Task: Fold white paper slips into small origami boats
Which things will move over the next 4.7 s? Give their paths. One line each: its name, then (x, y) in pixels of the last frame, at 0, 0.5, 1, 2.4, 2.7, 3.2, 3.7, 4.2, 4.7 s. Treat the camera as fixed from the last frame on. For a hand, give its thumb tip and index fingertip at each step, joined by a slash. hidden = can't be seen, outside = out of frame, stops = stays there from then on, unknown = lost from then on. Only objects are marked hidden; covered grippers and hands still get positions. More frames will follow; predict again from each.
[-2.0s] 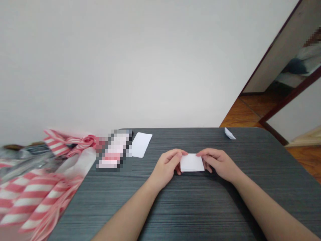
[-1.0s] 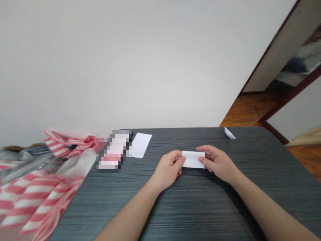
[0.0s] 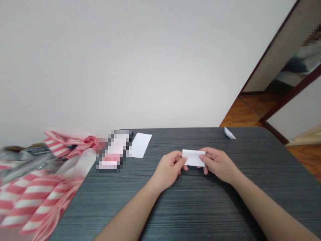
white paper slip: (194, 158) (194, 158) (194, 158) (199, 171) (200, 171) (199, 169) (197, 167) (198, 166) (195, 165)
left hand: (188, 158)/(188, 162) (188, 158)/(188, 165) (187, 159)/(188, 167) (192, 169)/(192, 179) (192, 168)/(192, 179) (191, 167)/(192, 177) (189, 165)/(191, 175) (189, 164)/(190, 174) (188, 163)/(189, 170)
right hand: (199, 157)/(196, 158) (199, 158)/(195, 156) (199, 159)/(195, 156) (194, 162)/(193, 166) (195, 160)/(195, 166) (196, 159)/(195, 166) (197, 159)/(198, 167) (199, 158)/(203, 168) (201, 158)/(203, 167)

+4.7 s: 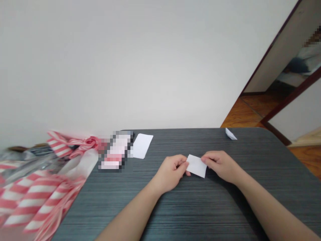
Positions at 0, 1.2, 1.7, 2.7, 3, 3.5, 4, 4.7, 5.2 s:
left hand: (189, 164)/(190, 171) (188, 160)/(188, 166) (187, 159)/(186, 164) (187, 161)/(187, 171) (191, 168)/(191, 179) (188, 159)/(187, 165) (188, 159)/(186, 162) (189, 160)/(188, 161) (189, 161)/(189, 157)
right hand: (202, 159)/(204, 168) (204, 156)/(208, 164) (203, 159)/(209, 167) (202, 158)/(207, 166) (201, 157)/(205, 165) (198, 161)/(202, 164) (198, 163)/(197, 163) (201, 161)/(196, 162) (198, 162)/(192, 161)

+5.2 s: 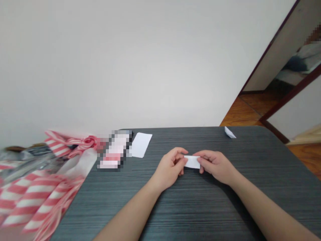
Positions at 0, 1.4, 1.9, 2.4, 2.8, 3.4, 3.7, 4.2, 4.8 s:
white paper slip: (192, 162) (193, 161) (196, 168) (198, 170) (198, 170) (198, 170) (198, 171) (198, 170) (196, 167)
left hand: (188, 160)/(188, 155) (189, 160)/(188, 167) (191, 165)/(191, 176) (192, 167)/(192, 178) (192, 167)/(192, 179) (192, 167)/(192, 178) (192, 167)/(192, 179) (192, 167)/(192, 178) (191, 164)/(190, 175)
right hand: (197, 160)/(192, 159) (197, 160)/(192, 162) (194, 164)/(192, 168) (193, 163)/(193, 168) (193, 163)/(193, 167) (194, 163)/(195, 168) (194, 162)/(194, 167) (195, 162)/(193, 166) (197, 161)/(197, 167)

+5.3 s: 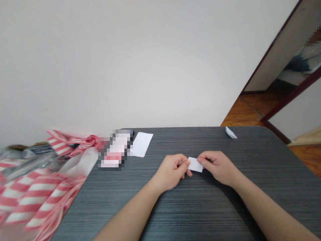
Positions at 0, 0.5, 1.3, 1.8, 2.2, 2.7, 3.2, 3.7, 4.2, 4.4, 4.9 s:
white paper slip: (196, 165) (194, 163) (193, 171) (193, 170) (193, 165) (193, 164) (195, 163) (193, 167) (196, 163) stops
left hand: (191, 162)/(190, 172) (189, 161)/(187, 169) (191, 164)/(191, 175) (191, 163)/(191, 176) (190, 160)/(190, 170) (189, 159)/(190, 166) (190, 161)/(190, 172) (190, 163)/(188, 175) (189, 161)/(188, 172) (190, 160)/(188, 172) (189, 163)/(195, 156)
right hand: (198, 160)/(200, 167) (201, 160)/(202, 166) (196, 165)/(198, 171) (195, 162)/(197, 171) (197, 159)/(199, 167) (197, 159)/(200, 169) (199, 158)/(201, 165) (196, 160)/(198, 167) (199, 157)/(203, 165) (199, 157)/(203, 166) (200, 154)/(203, 163)

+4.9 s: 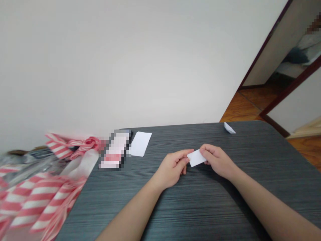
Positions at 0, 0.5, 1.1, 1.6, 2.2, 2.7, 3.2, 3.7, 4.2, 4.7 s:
left hand: (189, 159)/(194, 153) (189, 158)/(194, 155) (188, 157)/(193, 157) (190, 159)/(193, 158) (190, 157)/(191, 165) (189, 157)/(189, 167) (189, 157)/(190, 168) (191, 159)/(191, 170) (191, 162)/(192, 167) (189, 158)/(192, 162)
right hand: (200, 150)/(202, 159) (199, 152)/(202, 161) (193, 168)/(193, 160) (195, 161)/(195, 160) (195, 159)/(195, 160) (195, 159)/(194, 160) (195, 160)/(197, 164) (196, 157)/(196, 162) (196, 158)/(198, 163) (196, 157)/(199, 163)

